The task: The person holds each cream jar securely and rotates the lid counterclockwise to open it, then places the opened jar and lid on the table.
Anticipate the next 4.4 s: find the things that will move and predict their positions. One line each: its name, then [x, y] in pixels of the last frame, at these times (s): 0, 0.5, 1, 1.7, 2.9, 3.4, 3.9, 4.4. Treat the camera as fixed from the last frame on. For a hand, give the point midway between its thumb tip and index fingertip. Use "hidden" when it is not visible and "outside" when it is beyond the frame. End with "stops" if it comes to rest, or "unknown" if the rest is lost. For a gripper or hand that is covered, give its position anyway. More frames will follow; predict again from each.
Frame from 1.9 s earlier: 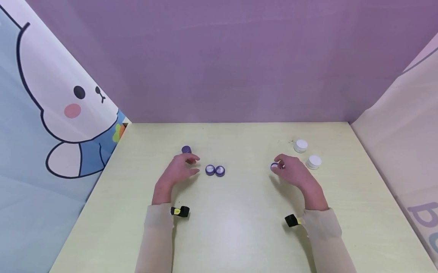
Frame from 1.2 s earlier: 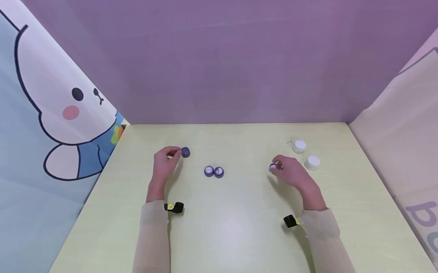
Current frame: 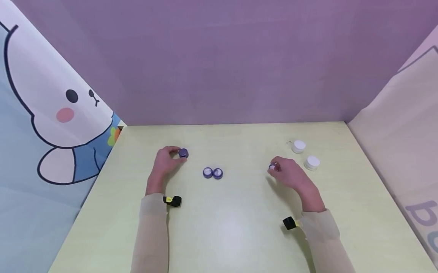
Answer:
small purple cream jar: [183, 154] [184, 154] [186, 154] [204, 158] [219, 162] [223, 163] [226, 163] [228, 164]
purple jar lid with white liner: [183, 152] [184, 152] [186, 152] [204, 156] [221, 159] [226, 161] [230, 162] [232, 162]
left hand: [181, 154] [183, 154] [186, 154] [204, 158] [219, 161] [223, 163] [227, 164] [229, 164]
right hand: [269, 169] [267, 169] [267, 169] [266, 169] [260, 169] [258, 169] stops

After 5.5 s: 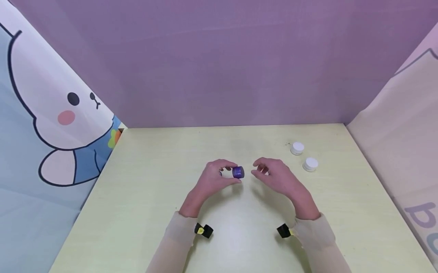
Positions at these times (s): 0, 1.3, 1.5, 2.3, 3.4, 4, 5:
right hand: [251, 171] [242, 178] [243, 177] [242, 177] [239, 176] [240, 171] [243, 169]

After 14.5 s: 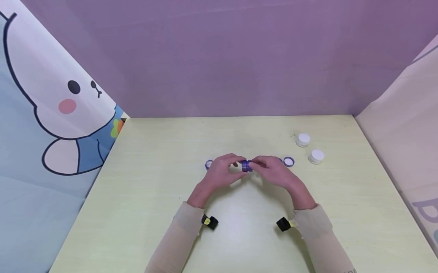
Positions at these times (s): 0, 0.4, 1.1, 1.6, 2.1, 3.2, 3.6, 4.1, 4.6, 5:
purple jar lid with white liner: [250, 165] [250, 165] [252, 165] [254, 165] [258, 163] [265, 159] [274, 158] [285, 157] [294, 156] [299, 157]
right hand: [248, 165] [247, 167] [249, 167] [250, 167] [255, 164] [262, 160] [270, 159] [282, 157] [291, 157] [298, 157]

